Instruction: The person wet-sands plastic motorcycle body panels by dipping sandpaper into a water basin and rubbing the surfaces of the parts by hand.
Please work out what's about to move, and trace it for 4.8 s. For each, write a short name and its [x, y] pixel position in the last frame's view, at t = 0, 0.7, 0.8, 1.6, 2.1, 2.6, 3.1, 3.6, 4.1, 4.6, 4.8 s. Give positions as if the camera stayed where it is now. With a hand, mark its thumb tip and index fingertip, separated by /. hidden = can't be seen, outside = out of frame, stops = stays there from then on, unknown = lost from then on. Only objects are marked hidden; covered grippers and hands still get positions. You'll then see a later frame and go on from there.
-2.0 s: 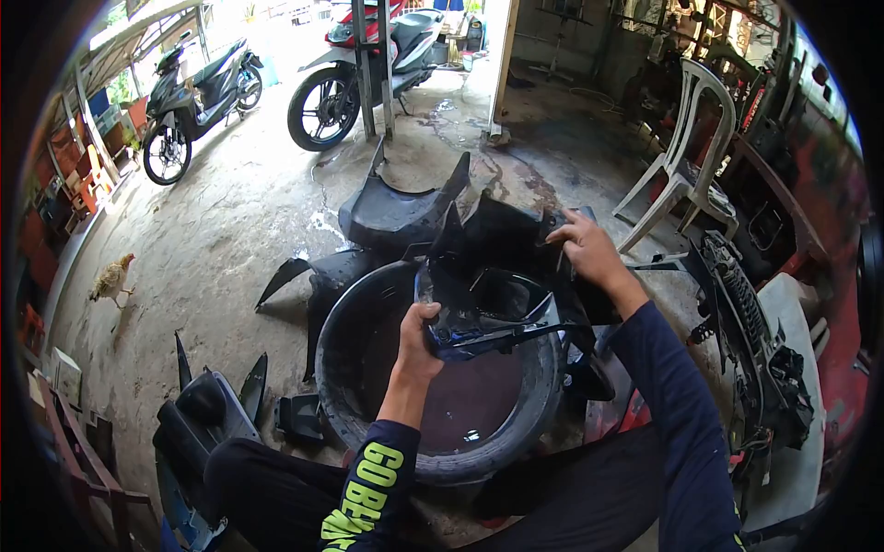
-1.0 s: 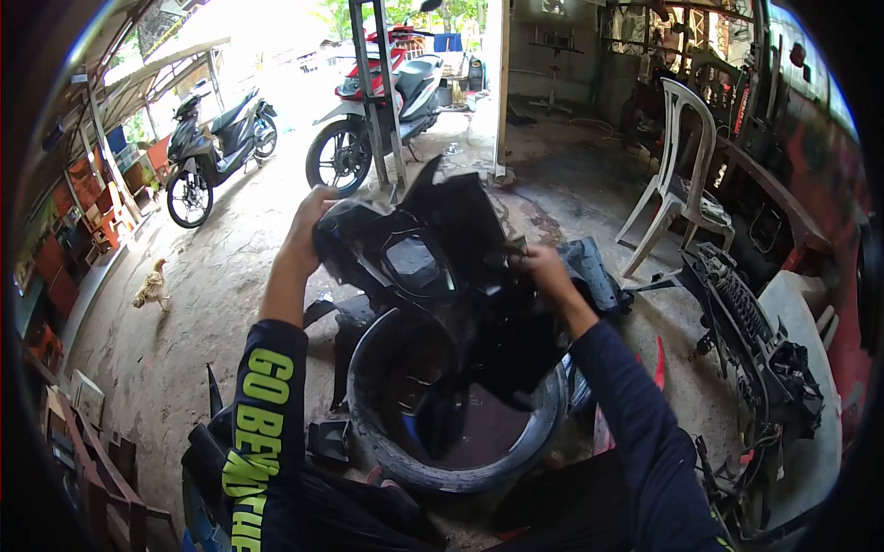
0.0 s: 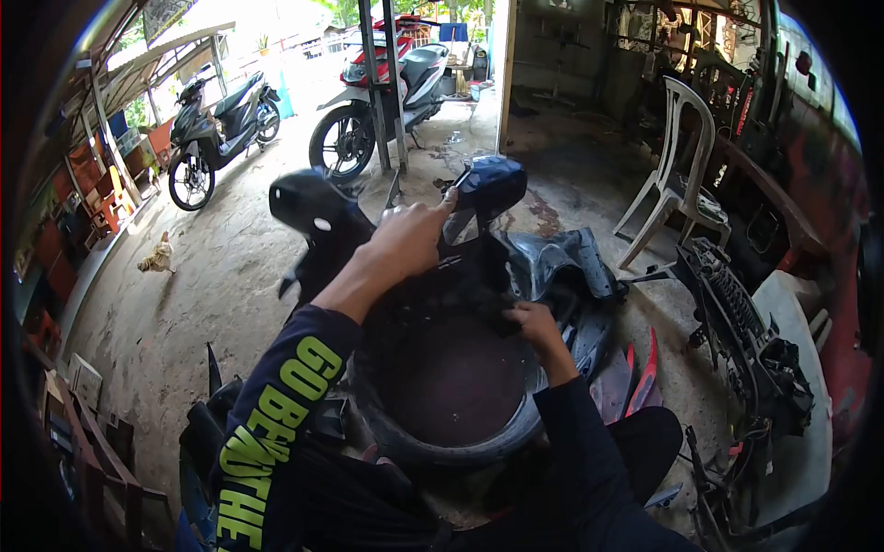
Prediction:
large black and blue motorcycle fairing: [414, 255] [418, 287] [419, 284] [417, 293] [422, 292] [444, 267] [441, 265] [442, 271] [435, 267] [435, 263] [426, 255]
small dark piece of sandpaper: [506, 320] [496, 350] [493, 349] [483, 390] [463, 363] hidden hidden hidden hidden hidden hidden
left hand: [422, 243]/[449, 184] [433, 294]/[431, 252] [427, 333]/[396, 320] [429, 358]/[427, 354] [430, 350]/[428, 349] [427, 330]/[431, 345] [422, 327]/[429, 344] [423, 322]/[426, 340] [420, 323]/[426, 342] [421, 326]/[428, 339] [418, 324]/[427, 335]
right hand: [504, 311]/[502, 310] [496, 342]/[490, 337] [489, 341]/[488, 333] [486, 392]/[485, 388] [477, 372]/[463, 357] [484, 373]/[470, 355] [476, 368]/[462, 351] [478, 372]/[463, 348] [477, 368]/[463, 343] stops

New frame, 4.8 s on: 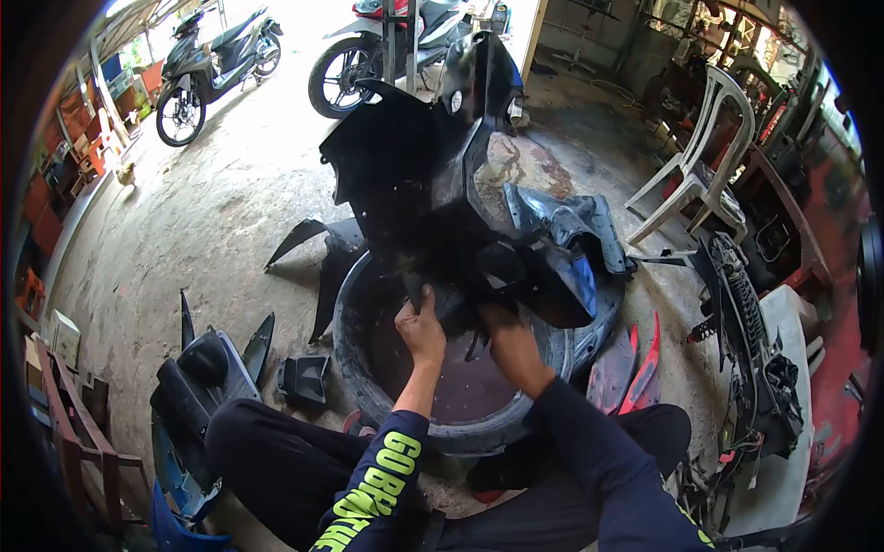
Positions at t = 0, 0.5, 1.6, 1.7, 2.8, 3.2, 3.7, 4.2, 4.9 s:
large black and blue motorcycle fairing: [442, 200] [428, 208] [430, 215] [431, 224] [429, 220] [435, 224] [431, 224] [432, 220] [435, 230]
left hand: [425, 283]/[433, 296] [419, 281]/[428, 287] [416, 281]/[420, 287] [418, 280]/[422, 285] [432, 281]/[433, 278] [436, 284]/[435, 285] [434, 283]/[432, 284] [435, 283]/[431, 283] [427, 290]/[424, 290]
right hand: [494, 337]/[483, 310] [500, 337]/[483, 303] [489, 339]/[474, 307] [488, 342]/[469, 310] [500, 320]/[491, 280] [501, 311]/[494, 274] [505, 313]/[509, 271] [498, 308]/[501, 273] [504, 313]/[491, 290]

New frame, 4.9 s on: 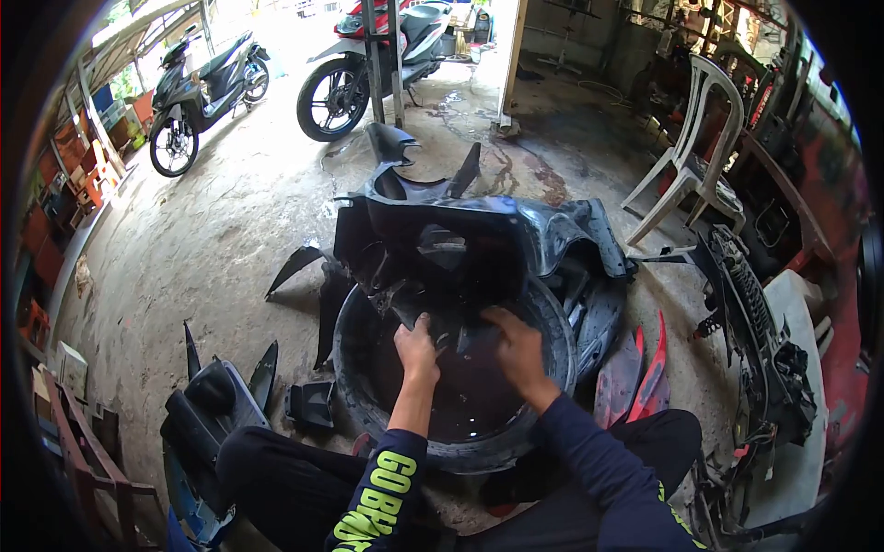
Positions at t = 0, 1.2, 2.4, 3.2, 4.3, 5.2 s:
large black and blue motorcycle fairing: [428, 251] [434, 239] [432, 226] [461, 229] [449, 267] [451, 259]
left hand: [424, 312]/[421, 312] [423, 307]/[429, 313] [418, 298]/[427, 304] [435, 304]/[439, 311] [432, 322]/[436, 338] [429, 321]/[432, 333]
right hand: [502, 331]/[487, 309] [497, 343]/[476, 326] [500, 342]/[481, 327] [473, 358]/[470, 346] [458, 363]/[456, 372] [449, 374]/[444, 372]

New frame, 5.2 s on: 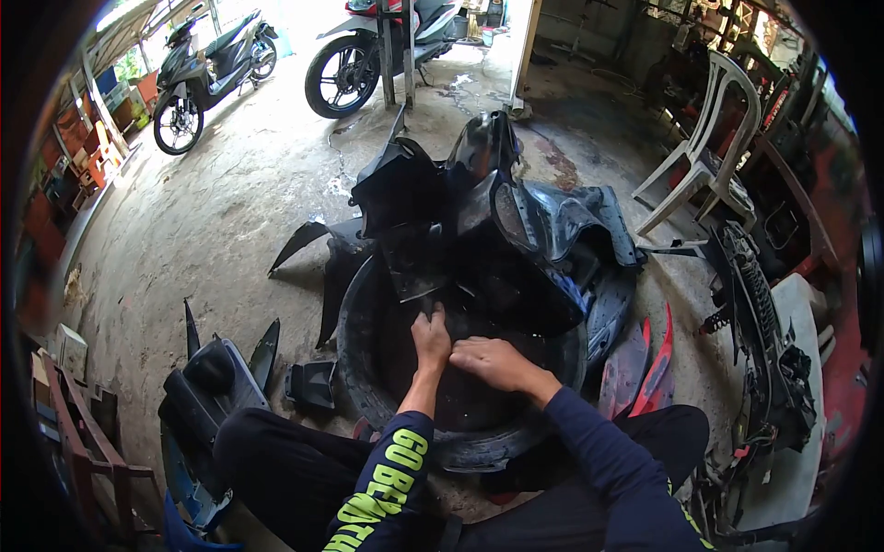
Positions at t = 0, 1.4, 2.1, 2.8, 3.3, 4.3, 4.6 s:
large black and blue motorcycle fairing: [463, 237] [428, 244] [386, 259] [384, 255] [385, 251] [393, 252] [399, 247]
small dark piece of sandpaper: hidden [509, 331] [476, 305] [462, 306] [455, 289] [460, 291] [462, 291]
left hand: [438, 301]/[440, 314] [440, 316]/[441, 319] [442, 302]/[453, 299] [433, 298]/[460, 299] [422, 294]/[456, 280] [420, 297]/[450, 300] [428, 298]/[458, 302]
right hand: [458, 357]/[453, 355] [507, 347]/[506, 342] [479, 327]/[468, 317] [448, 328]/[457, 300] [429, 301]/[455, 277] [414, 324]/[455, 296] [414, 344]/[444, 299]

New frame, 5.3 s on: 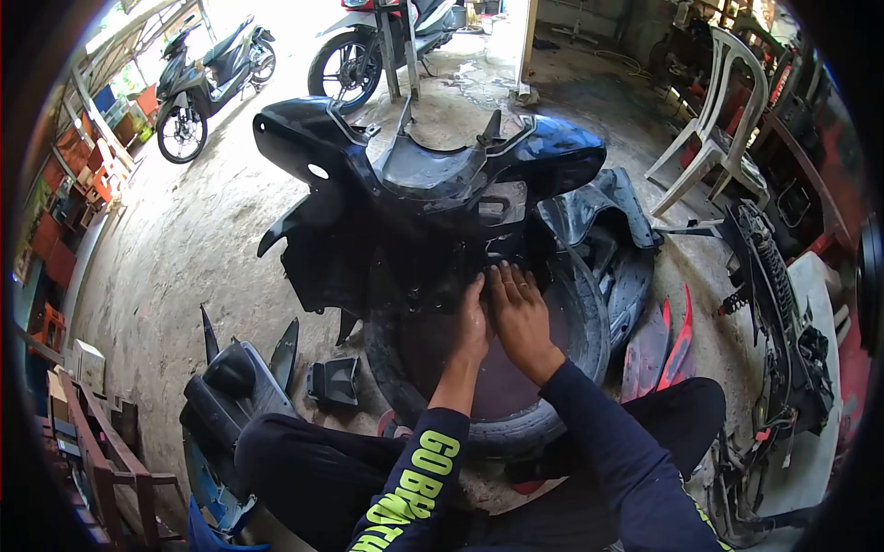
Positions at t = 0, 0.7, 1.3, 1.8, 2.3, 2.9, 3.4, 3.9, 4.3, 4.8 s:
large black and blue motorcycle fairing: [414, 228] [445, 222] [457, 219] [479, 236] [494, 236] [522, 242] stops
small dark piece of sandpaper: [503, 269] [536, 277] [529, 277] [536, 281] [557, 279] [553, 277] [550, 276] [557, 276] [562, 276] [569, 276]
left hand: [476, 273]/[496, 265] [509, 275]/[533, 271] [460, 254]/[427, 237] [477, 258]/[452, 237] [482, 264]/[460, 248] [534, 247]/[522, 219] [537, 253]/[520, 225] stops
right hand: [497, 296]/[498, 264] [529, 300]/[527, 273] [531, 297]/[524, 272] [530, 307]/[534, 280] [557, 297]/[551, 275] [565, 301]/[563, 277] [546, 304]/[542, 272] [552, 308]/[558, 265] [553, 304]/[556, 264] [557, 315]/[558, 271]

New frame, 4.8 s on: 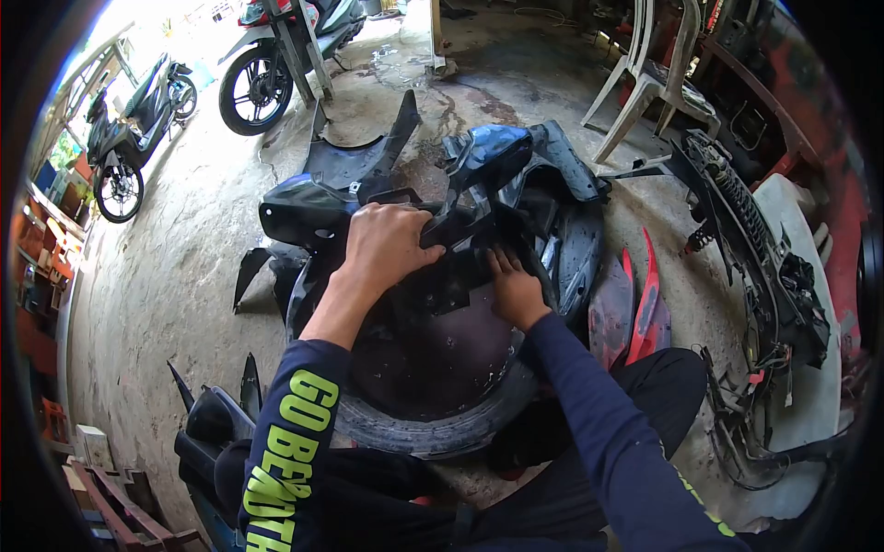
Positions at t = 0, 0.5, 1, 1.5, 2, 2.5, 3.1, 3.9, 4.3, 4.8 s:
small dark piece of sandpaper: [497, 254] [497, 257] [490, 259] [483, 261] [475, 264] [475, 250] [477, 252] [490, 251] [496, 257] hidden
right hand: [493, 298]/[483, 251] [496, 294]/[493, 250] [490, 308]/[479, 265] [489, 304]/[479, 261] [481, 296]/[471, 258] [475, 286]/[460, 252] [474, 285]/[461, 255] [493, 285]/[485, 246] [490, 292]/[489, 253] [487, 291]/[481, 246]

